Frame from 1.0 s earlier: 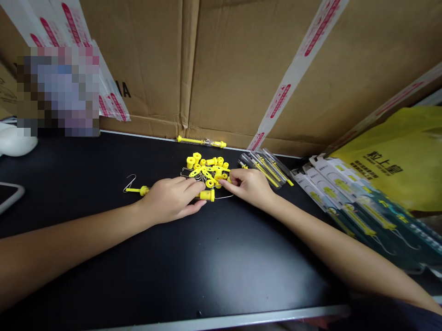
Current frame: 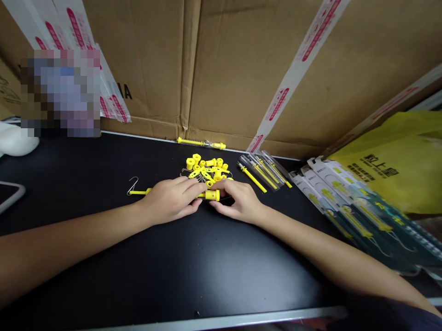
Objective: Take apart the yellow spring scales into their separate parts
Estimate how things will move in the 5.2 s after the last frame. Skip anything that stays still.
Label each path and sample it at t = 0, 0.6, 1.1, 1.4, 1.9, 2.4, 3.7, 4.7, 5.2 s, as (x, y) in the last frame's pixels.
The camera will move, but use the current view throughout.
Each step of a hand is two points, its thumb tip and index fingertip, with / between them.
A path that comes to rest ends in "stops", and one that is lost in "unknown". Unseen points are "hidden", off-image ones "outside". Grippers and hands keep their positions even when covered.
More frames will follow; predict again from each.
yellow top cap with wire handle: (213, 195) (215, 194) (222, 191) (225, 197) (220, 209) (228, 180) hidden (226, 190) (226, 190)
small metal coil spring: hidden hidden hidden hidden (202, 220) (202, 220) (208, 212) hidden hidden
left hand: (198, 199)/(204, 191) (202, 201)/(206, 190) (200, 198)/(203, 188) (199, 197)/(199, 190) (197, 200)/(196, 193) (201, 205)/(205, 194) (205, 212)/(205, 206) (197, 200)/(199, 192) (198, 202)/(200, 196)
right hand: (213, 204)/(213, 192) (213, 203)/(217, 195) (222, 194)/(222, 191) (225, 198)/(227, 199) (216, 210)/(221, 208) (224, 184)/(220, 176) (212, 215)/(207, 209) (229, 176)/(223, 181) (210, 210)/(210, 195)

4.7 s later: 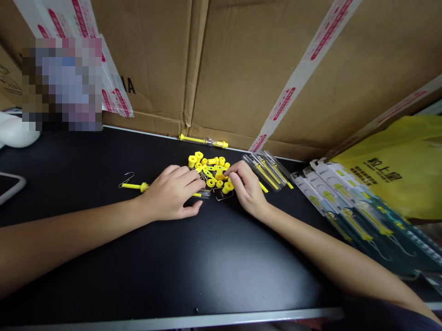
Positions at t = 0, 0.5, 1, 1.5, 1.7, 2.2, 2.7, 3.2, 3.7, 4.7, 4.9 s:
yellow plunger rod with metal spring: (134, 187) (142, 187) hidden hidden hidden hidden (189, 192) (189, 186) (195, 186) (195, 190) (195, 191)
clear plastic scale tube: (199, 194) (203, 198) (219, 180) (222, 182) (222, 182) (223, 183) (224, 186) (238, 171) (268, 151) (241, 167) (241, 167)
flat yellow slotted adjuster piece: (197, 195) (200, 198) (218, 181) (219, 182) (219, 183) (220, 184) (219, 187) (224, 176) (229, 176) hidden hidden
metal S-hook: (128, 178) (132, 177) (145, 178) (145, 182) (145, 182) (144, 181) (145, 180) (148, 183) hidden hidden hidden
yellow round end cap: (144, 188) (151, 187) hidden hidden hidden hidden hidden (197, 183) (205, 185) (206, 190) (206, 190)
left hand: (198, 198)/(201, 189) (199, 200)/(201, 194) (198, 187)/(201, 178) (200, 190)/(201, 179) (201, 191)/(204, 179) (201, 192)/(206, 178) (202, 196)/(206, 180) (199, 191)/(204, 177) (199, 189)/(201, 183) (200, 193)/(204, 187) (200, 194)/(203, 188)
right hand: (232, 175)/(226, 179) (211, 208)/(212, 193) (231, 181)/(230, 181) (235, 179)/(233, 182) (235, 179)/(233, 182) (239, 178)/(236, 181) (226, 190)/(231, 183) (240, 171)/(242, 168) (271, 151)/(270, 152) (240, 171)/(242, 165) (240, 172)/(243, 164)

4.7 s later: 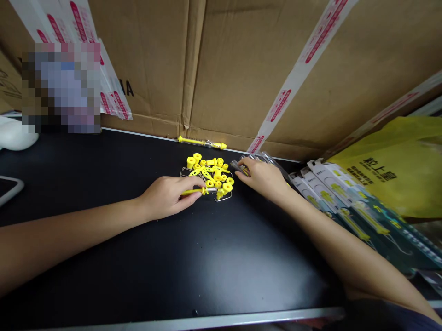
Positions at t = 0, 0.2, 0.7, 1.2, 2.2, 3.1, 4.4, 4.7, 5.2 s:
yellow plunger rod with metal spring: (193, 191) (194, 192) (193, 193) (194, 195) (198, 198) (196, 203) (193, 188) (194, 187) (195, 195)
clear plastic scale tube: (239, 168) (239, 168) (248, 182) stops
flat yellow slotted adjuster piece: hidden hidden (224, 186) (217, 196) (215, 200) (209, 203) (212, 193) stops
yellow round end cap: (204, 191) (204, 191) (204, 192) (200, 195) hidden hidden hidden hidden (195, 195)
left hand: (199, 194)/(202, 188) (198, 195)/(202, 189) (198, 195)/(203, 189) (198, 202)/(205, 188) (201, 201)/(203, 199) (203, 208)/(203, 202) (199, 190)/(200, 185) (199, 191)/(200, 186) (196, 198)/(206, 186)
right hand: (238, 172)/(241, 166) (238, 173)/(241, 165) (221, 191)/(219, 187) (214, 203)/(216, 212) (213, 208)/(210, 200) (212, 207)/(210, 209) (214, 196)/(212, 194) (213, 192)/(210, 185) (211, 207)/(209, 192)

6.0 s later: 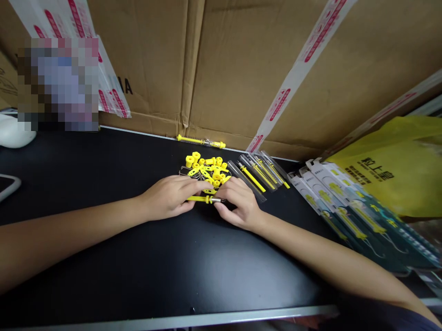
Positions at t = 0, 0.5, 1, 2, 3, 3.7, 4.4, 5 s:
yellow plunger rod with metal spring: (200, 199) (199, 202) (194, 204) (197, 198) (200, 204) (199, 210) (202, 210) (203, 210)
yellow round end cap: (209, 200) (207, 218) (189, 221) (184, 202) hidden hidden hidden hidden
left hand: (196, 198)/(209, 189) (193, 186)/(198, 184) (196, 207)/(207, 200) (197, 201)/(212, 196) (205, 226)/(191, 206) (204, 229)/(193, 211) stops
right hand: (215, 204)/(215, 202) (210, 229)/(220, 224) (208, 242)/(210, 223) (209, 214)/(214, 211) (206, 218)/(205, 212) (206, 216)/(204, 213) (211, 206)/(215, 210) (209, 206)/(217, 216)

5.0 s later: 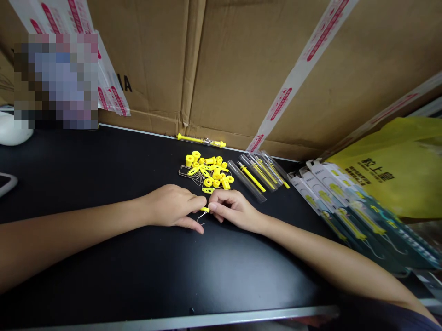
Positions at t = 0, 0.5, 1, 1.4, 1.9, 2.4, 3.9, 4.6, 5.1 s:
metal S-hook: (202, 216) (201, 218) (201, 219) (201, 220) (203, 217) (204, 210) (204, 217) (208, 204) (221, 196)
left hand: (204, 233)/(191, 212) (204, 235)/(189, 214) (204, 235)/(187, 214) (203, 236)/(188, 215) (205, 231)/(192, 210) (208, 223)/(196, 204) (207, 231)/(191, 209) (206, 215)/(188, 208) (198, 203)/(197, 204)
right hand: (209, 206)/(217, 216) (207, 210)/(216, 217) (207, 209)/(216, 218) (208, 209)/(215, 220) (209, 203)/(216, 214) (211, 198)/(215, 209) (209, 205)/(219, 215) (213, 195)/(221, 211) (222, 184)/(226, 189)

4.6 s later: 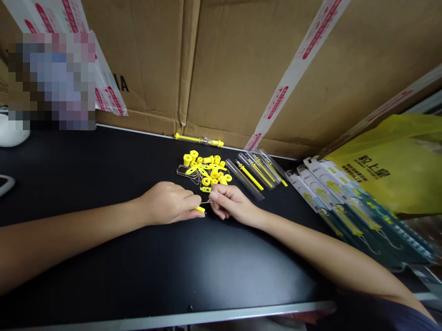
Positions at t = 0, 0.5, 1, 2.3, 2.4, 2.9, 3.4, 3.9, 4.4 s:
yellow plunger rod with metal spring: (200, 210) (202, 204) (202, 210) (188, 211) (188, 211) (207, 195) (211, 172) (214, 175) (211, 183)
metal S-hook: (206, 202) (218, 195) hidden hidden hidden hidden (214, 201) stops
yellow round end cap: hidden hidden hidden (203, 205) (203, 206) (196, 191) (187, 162) (193, 181) (191, 180)
left hand: (203, 214)/(186, 207) (196, 202)/(194, 203) (197, 203)/(202, 201) (201, 211)/(201, 201) (201, 209)/(200, 202) (194, 196)/(198, 188) (187, 168)/(188, 165) (193, 187)/(194, 178) (186, 172)/(194, 167)
right hand: (211, 194)/(219, 209) (220, 182)/(223, 187) (209, 194)/(213, 192) (207, 206)/(207, 199) (207, 207)/(207, 199) (213, 200)/(211, 198) (226, 183)/(224, 185) (226, 185)/(224, 187) (222, 190)/(217, 189)

